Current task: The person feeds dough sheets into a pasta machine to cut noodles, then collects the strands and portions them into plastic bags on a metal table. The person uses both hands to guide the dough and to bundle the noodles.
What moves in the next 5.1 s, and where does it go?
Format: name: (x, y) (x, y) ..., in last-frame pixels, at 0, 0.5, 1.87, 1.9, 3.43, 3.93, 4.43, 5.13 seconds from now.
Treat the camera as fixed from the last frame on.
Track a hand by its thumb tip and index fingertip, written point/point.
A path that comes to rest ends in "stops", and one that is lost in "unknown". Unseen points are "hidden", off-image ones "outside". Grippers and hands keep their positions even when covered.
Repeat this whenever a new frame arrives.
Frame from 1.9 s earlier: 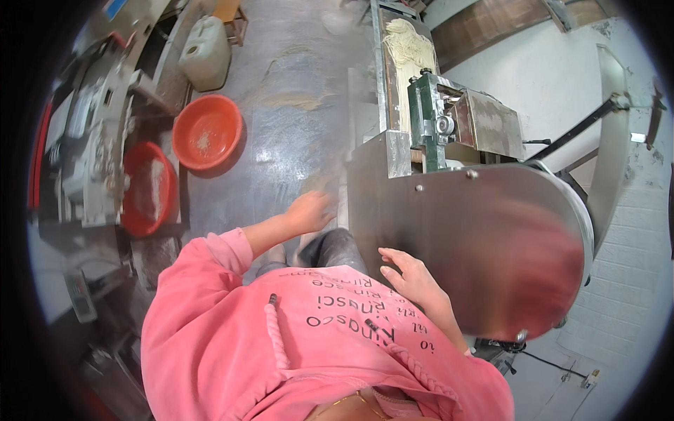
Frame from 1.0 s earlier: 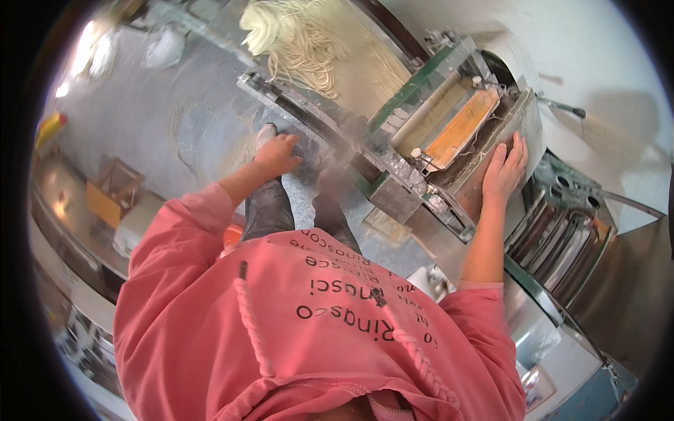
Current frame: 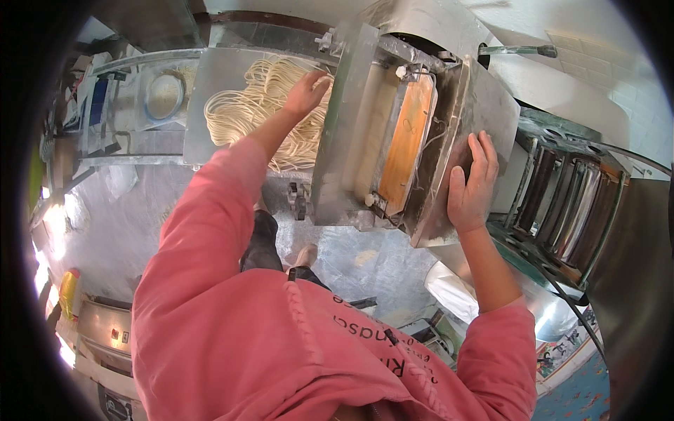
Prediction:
flat metal tray: (258, 105) (258, 105) (287, 120) (285, 120) hidden (241, 124) stops
pile of fresh noodles: (269, 111) (291, 107) (298, 131) (296, 130) hidden (245, 113) (245, 122) (163, 146)
machine lever with black grip: (521, 49) (521, 49) (521, 49) (521, 49) (521, 49) (525, 66) (526, 75) hidden
left hand: (328, 84)/(325, 76) (355, 84)/(357, 86) (345, 118)/(354, 96) (345, 117)/(354, 95) unknown
right hand: (459, 170)/(473, 137) (461, 172)/(476, 137) (460, 164)/(478, 134) (461, 164)/(478, 134) (486, 170)/(511, 136) unknown

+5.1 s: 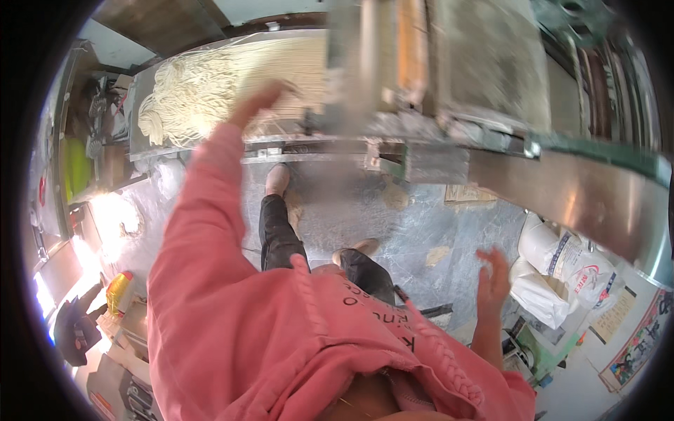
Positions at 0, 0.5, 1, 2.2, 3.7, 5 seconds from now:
left hand: (267, 92)/(270, 94) (292, 24)/outside unknown
right hand: (480, 271)/(488, 253) (631, 232)/(630, 229) (654, 158)/(657, 154) (570, 270)/(561, 267) (352, 238)/(358, 231) (227, 161)/(232, 161)

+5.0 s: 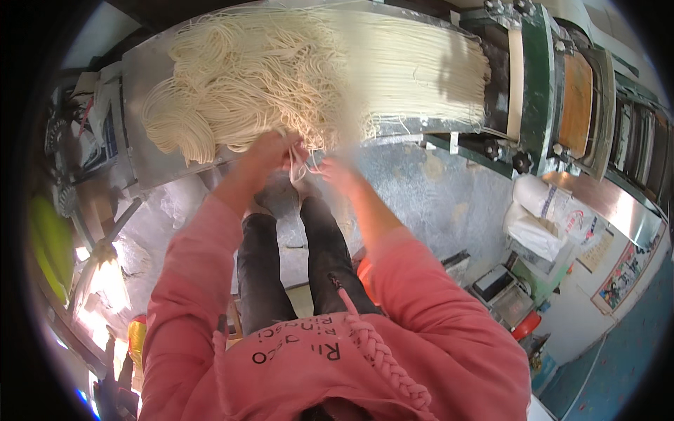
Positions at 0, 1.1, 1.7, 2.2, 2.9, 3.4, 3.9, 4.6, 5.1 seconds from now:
flat metal tray: (311, 84) (311, 84) (311, 84) (293, 81) (308, 86) (309, 85) (309, 85) (309, 85) (314, 94)
pile of fresh noodles: (305, 84) (305, 84) (305, 84) (301, 82) (309, 84) (310, 85) (310, 85) (310, 85) (316, 94)
left hand: (295, 131)/(302, 142) (331, 148)/(338, 155) (224, 76)/(240, 72) (244, 156)/(271, 158) (336, 147)/(331, 136) (374, 138)/(378, 139) (364, 65)/(383, 73) (255, 125)/(268, 128) (273, 162)/(288, 152)
right hand: (322, 163)/(321, 162) (410, 90)/(399, 88) (351, 99)/(345, 105) (399, 19)/(406, 14) (360, 7)/outside outside (396, 101)/(397, 98) (438, 100)/(439, 101) (391, 18)/(394, 17)

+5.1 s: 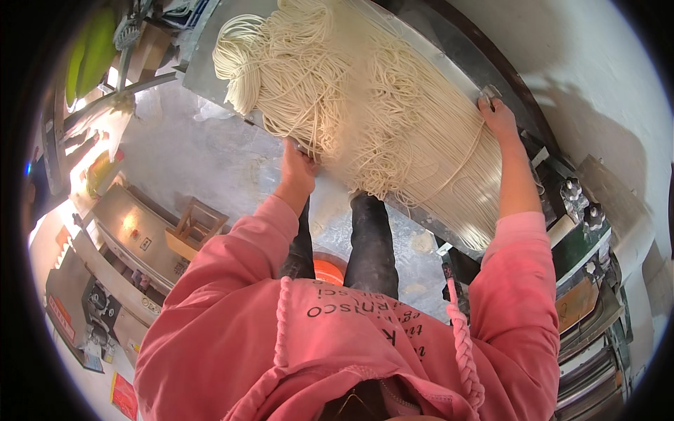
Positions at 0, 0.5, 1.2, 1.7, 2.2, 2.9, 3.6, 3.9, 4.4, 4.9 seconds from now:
flat metal tray: (363, 111) (377, 108) (368, 117) (376, 119) (322, 151) (272, 198) (272, 162) (238, 94) (255, 99) (253, 105)
pile of fresh noodles: (363, 114) (371, 109) (368, 117) (367, 119) (317, 157) (265, 209) (270, 167) (229, 98) (239, 100) (235, 105)
left hand: (288, 137)/(309, 138) (330, 165)/(339, 169) (296, 148)/(316, 155) (304, 157)/(322, 154) (284, 206)/(304, 194) (259, 265)/(272, 245) (234, 241)/(248, 224) (197, 169)/(214, 154) (212, 150)/(232, 143) (218, 153)/(238, 163)
right hand: (485, 101)/(490, 102) (480, 149)/(474, 153) (493, 111)/(497, 117) (502, 113)/(504, 121) (474, 110)/(476, 121) (344, 82)/(365, 83) (370, 54)/(394, 57) outside/(384, 12) (360, 15)/(385, 25) (358, 15)/(378, 16)

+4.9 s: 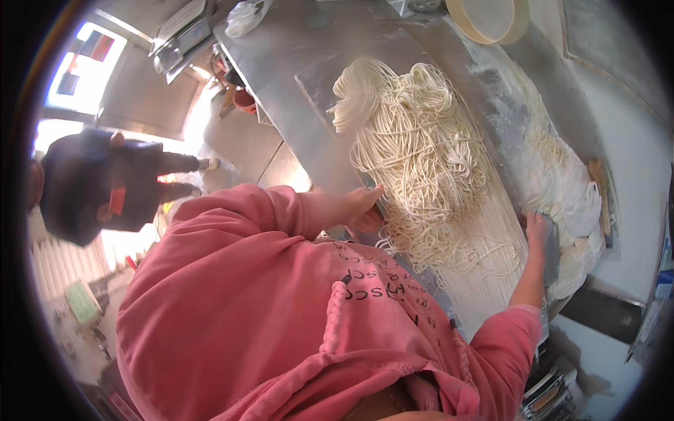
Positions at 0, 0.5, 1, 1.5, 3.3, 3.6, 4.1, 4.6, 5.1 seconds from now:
flat metal tray: (427, 184) (419, 170) stops
pile of fresh noodles: (427, 174) (409, 146) (417, 151) (415, 158) (396, 136) (383, 125) (399, 150) (406, 149) (413, 165)
left hand: (379, 186)/(376, 208) (344, 113)/(341, 113) (393, 102)/(401, 83) (427, 124)/(439, 93) (400, 83)/(410, 73) (436, 73)/(448, 72) (367, 35)/(381, 27) (338, 155)/(353, 151) (302, 130)/(316, 129)
right hand: (529, 209)/(530, 214) (438, 108)/(465, 107) (439, 117)/(474, 120) (417, 96)/(428, 92) (426, 130)/(430, 129) (444, 71)/(449, 69) (443, 151)/(453, 146) (361, 166)/(371, 154) (453, 180)/(485, 183)

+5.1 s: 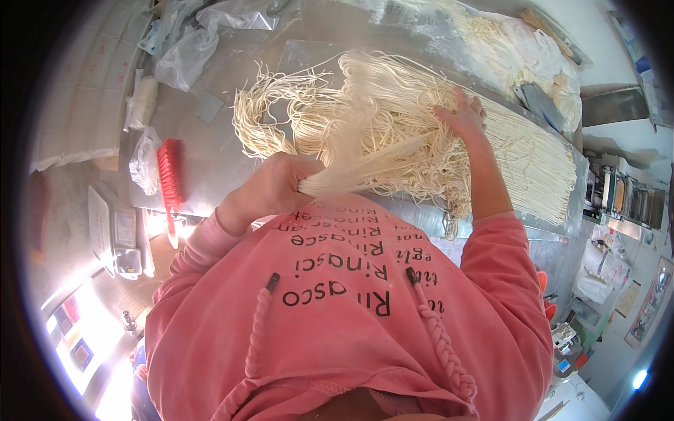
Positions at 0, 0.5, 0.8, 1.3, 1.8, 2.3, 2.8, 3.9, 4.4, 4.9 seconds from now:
pile of fresh noodles: (411, 132) (406, 133) (399, 133) (386, 135) (357, 130) (347, 126) (331, 129) (333, 129) (344, 136) (334, 127)
left hand: (314, 197)/(324, 183) (296, 193)/(299, 182) (299, 195)/(303, 183) (297, 195)/(301, 187) (291, 191)/(293, 183) (291, 188)/(293, 178) (280, 189)/(275, 184) (272, 177)/(268, 168) (273, 180)/(268, 174) (276, 111)/(259, 81)
right hand: (437, 111)/(458, 90) (460, 101)/(465, 92) (446, 112)/(458, 95) (367, 62)/(365, 38) (332, 55)/(335, 45) (330, 80)/(331, 48) (295, 108)/(288, 70) (294, 103)/(297, 96) (297, 123)/(287, 106) (279, 90)/(268, 88)

